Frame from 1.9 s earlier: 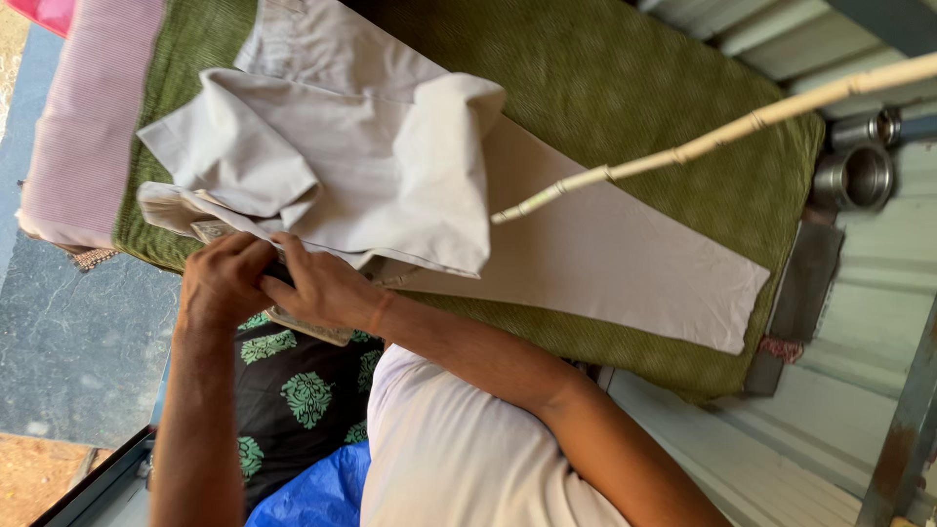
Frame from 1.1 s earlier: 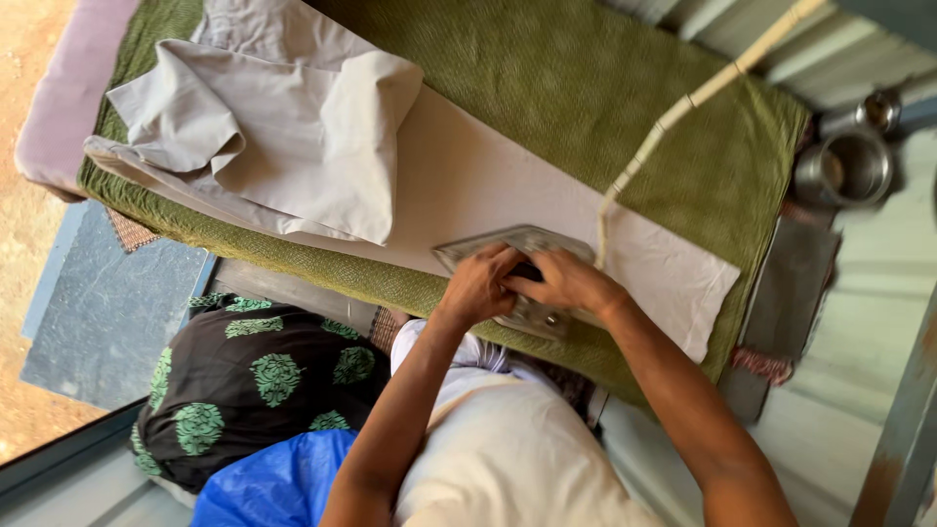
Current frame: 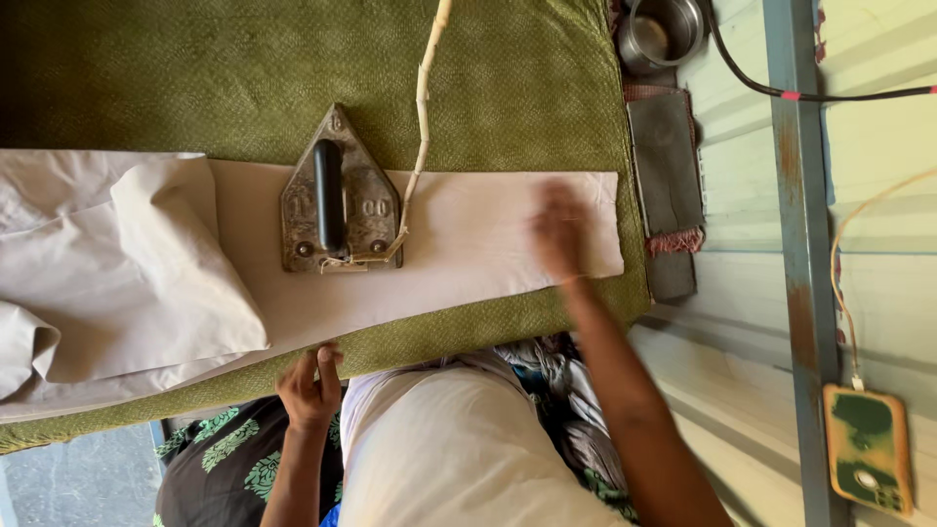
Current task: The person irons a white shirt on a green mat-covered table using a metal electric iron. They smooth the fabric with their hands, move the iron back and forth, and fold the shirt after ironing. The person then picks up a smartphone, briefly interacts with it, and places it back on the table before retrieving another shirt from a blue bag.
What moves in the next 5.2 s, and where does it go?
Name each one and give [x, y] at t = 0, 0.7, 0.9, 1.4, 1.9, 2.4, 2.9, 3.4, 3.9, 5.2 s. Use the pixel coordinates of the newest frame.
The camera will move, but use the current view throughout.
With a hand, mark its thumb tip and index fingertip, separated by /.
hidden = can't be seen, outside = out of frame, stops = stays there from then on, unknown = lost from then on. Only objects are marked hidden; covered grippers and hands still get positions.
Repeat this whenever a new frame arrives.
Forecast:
metal electric iron with black handle: [340, 202] [359, 198] [391, 221] [478, 206] [542, 204] [582, 191] [596, 202] [626, 207] [661, 224] [626, 203]
left hand: [317, 344]/[328, 341] [344, 208]/[324, 190] [387, 233]/[388, 215] [476, 217]/[483, 200] [551, 212]/[550, 197] [589, 194]/[587, 179] [600, 208]/[596, 191] [629, 213]/[619, 199] [687, 217]/[658, 205] [340, 249]/[280, 260]
right hand: [517, 210]/[531, 193] [567, 184]/[586, 151] [574, 193]/[589, 162] [587, 182]/[599, 153] [616, 247]/[629, 251] [620, 247]/[629, 246] [623, 249]/[638, 243] [648, 262]/[657, 256] [669, 303]/[669, 302] [635, 175]/[631, 197]

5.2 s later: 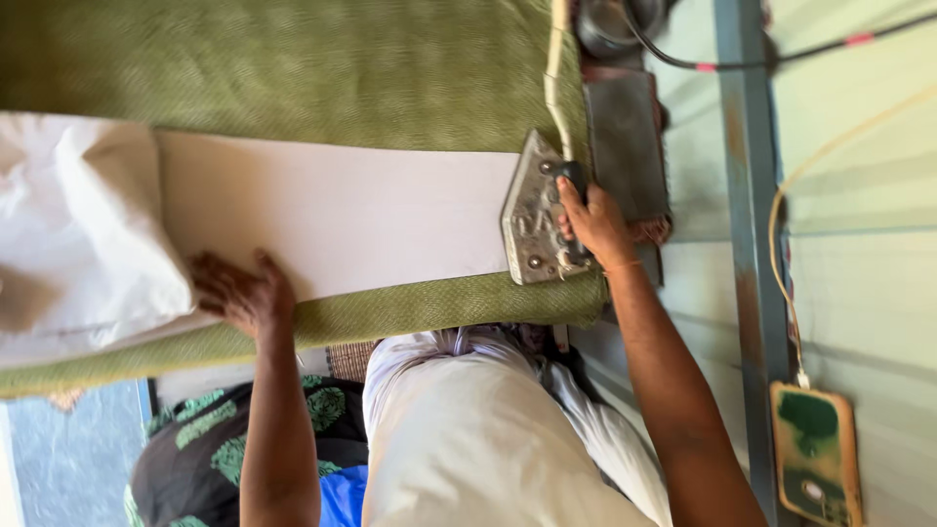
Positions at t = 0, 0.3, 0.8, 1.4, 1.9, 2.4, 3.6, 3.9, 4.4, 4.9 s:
metal electric iron with black handle: [545, 212] [524, 229] [427, 264] [355, 110] [288, 60] stops
white trousers: [198, 220] [198, 220] [198, 220] [198, 220] [198, 220] [264, 243] [191, 257] [185, 255] [122, 299] [122, 299]
left hand: [254, 246]/[198, 255] [297, 250]/[239, 249] [161, 286]/[120, 301] [186, 296]/[135, 308] [147, 401]/[130, 398] outside [246, 299]/[214, 281] [294, 265]/[248, 240] [429, 284]/[412, 246] [73, 344]/[59, 341]
right hand: [560, 182]/[561, 205] [523, 203]/[541, 223] [412, 285]/[436, 260] [322, 74]/[368, 67] [446, 248]/[473, 211] [430, 265]/[445, 234] [530, 228]/[538, 233] [519, 224]/[532, 224] [357, 261]/[356, 228] [461, 212]/[492, 179]

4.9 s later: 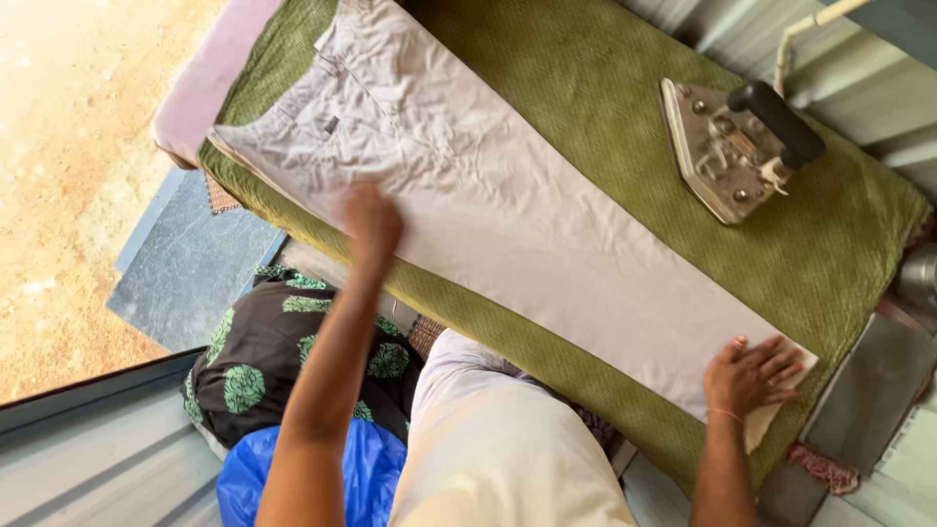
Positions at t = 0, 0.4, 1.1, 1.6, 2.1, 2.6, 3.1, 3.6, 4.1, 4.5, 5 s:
metal electric iron with black handle: [728, 146] [728, 146] [728, 146] [728, 146] [728, 146] [728, 146] [749, 135] [691, 146] [591, 281] [563, 336] [458, 261]
white trousers: [490, 212] [490, 212] [454, 177] [465, 188] stops
left hand: [387, 202]/[376, 191] [405, 80]/[428, 59] [362, 26]/[342, 21] [423, 149]/[415, 110] [513, 223]/[505, 183] [620, 247]/[615, 202] [604, 213]/[601, 179] [568, 188]/[561, 149] [528, 213]/[511, 175] [472, 236]/[435, 203] [362, 207]/[323, 177]
right hand: [736, 339]/[777, 334] [504, 235]/[526, 199] [447, 151]/[469, 118] [455, 156]/[479, 121] [663, 275]/[702, 253] [690, 299]/[737, 279] [770, 89]/[799, 95] [736, 86]/[720, 116] [602, 267]/[605, 283] [543, 334]/[567, 335] [427, 252]/[453, 252]

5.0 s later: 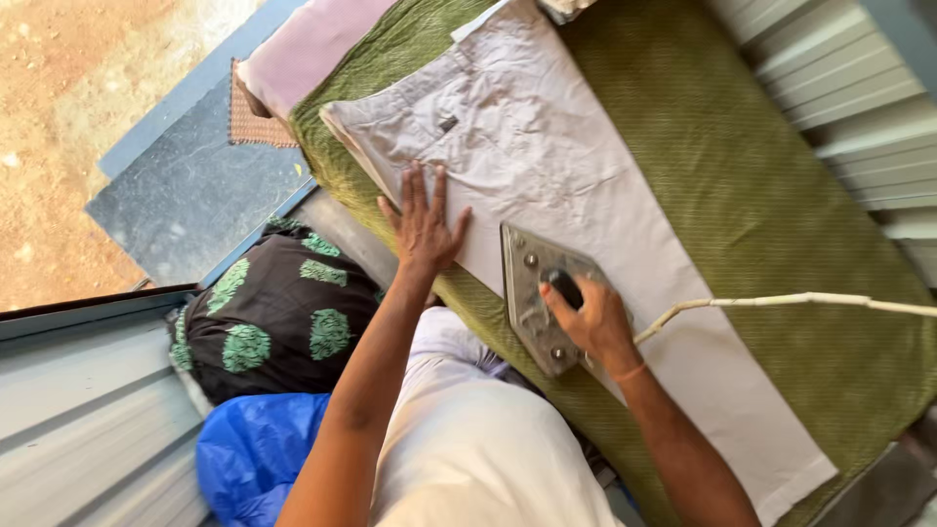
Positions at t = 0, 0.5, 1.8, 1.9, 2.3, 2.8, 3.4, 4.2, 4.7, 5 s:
metal electric iron with black handle: [553, 297] [497, 205] [447, 164] [445, 161] [444, 152] [430, 153] [401, 148] [351, 119] [490, 136] [490, 136]
left hand: [470, 210]/[440, 166] [423, 95]/[427, 76] [322, 101]/[308, 91] [340, 132]/[311, 115] [359, 129]/[343, 124] [351, 130]/[334, 122] [340, 142]/[327, 141] [284, 166]/[282, 170] [510, 280]/[503, 274] [663, 334]/[677, 290]
right hand: [545, 289]/[562, 292] [482, 173]/[501, 197] [428, 111]/[448, 145] [431, 107]/[450, 143] [427, 92]/[443, 132] [409, 104]/[427, 144] [369, 97]/[398, 137] [312, 102]/[338, 65] [744, 476]/[778, 497] [652, 340]/[690, 326]

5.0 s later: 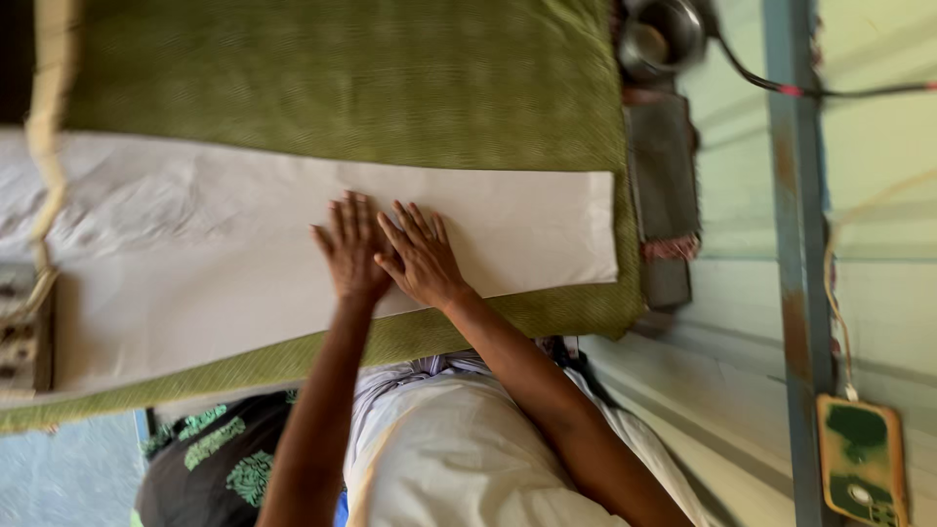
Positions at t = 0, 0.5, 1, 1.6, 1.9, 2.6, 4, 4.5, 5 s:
metal electric iron with black handle: [21, 329] [21, 329] [21, 329] [21, 329] [21, 329] [21, 329] outside [116, 349] [271, 303]
left hand: [395, 234]/[360, 194] [442, 231]/[405, 194] [447, 222]/[404, 188] [443, 227]/[410, 185] [443, 228]/[415, 184] [264, 327]/[205, 341] outside [106, 348]/[78, 335] [188, 338]/[196, 334]
right hand: [398, 246]/[407, 203] [585, 203]/[610, 181] [607, 249]/[614, 255] [465, 242]/[481, 204] [598, 177]/[635, 159] [502, 209]/[522, 170] outside [83, 361]/[97, 345] [243, 324]/[289, 297]

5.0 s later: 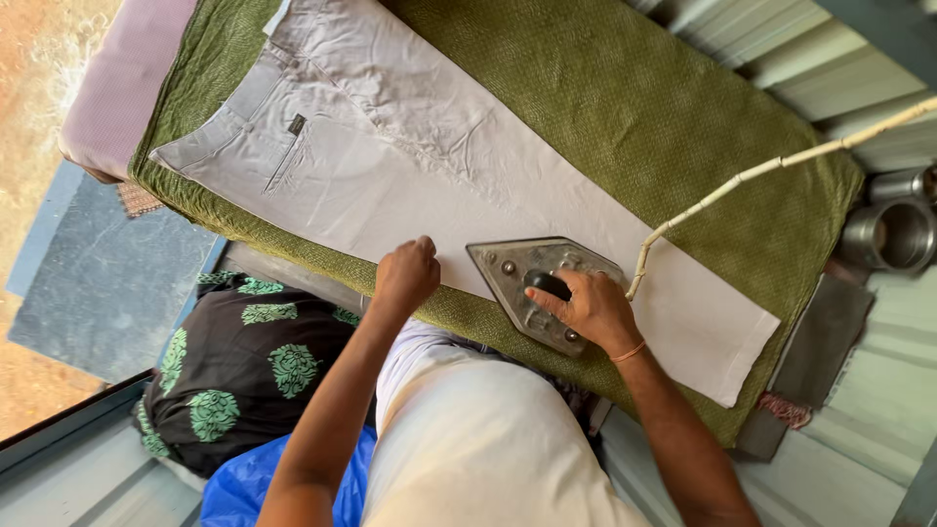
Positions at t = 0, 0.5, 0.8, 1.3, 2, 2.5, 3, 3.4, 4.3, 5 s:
metal electric iron with black handle: [545, 290] [557, 227] [551, 181] [520, 145] [518, 173] [518, 173] [518, 173] [518, 173] [471, 81] [420, 71]
left hand: [428, 261]/[427, 259] [466, 96]/[487, 86] [479, 88]/[490, 82] [460, 71]/[473, 54] [427, 246]/[378, 220] [640, 513]/[686, 453] outside [375, 137]/[369, 138] [369, 39]/[355, 33] [375, 35]/[366, 31]
right hand: [529, 295]/[553, 292] [540, 232]/[564, 251] [531, 201]/[553, 221] [516, 143]/[538, 172] [622, 280]/[653, 253] [692, 317]/[730, 302] [773, 345]/[776, 353] [605, 264]/[626, 245] [488, 98]/[505, 125] [427, 80]/[454, 111]

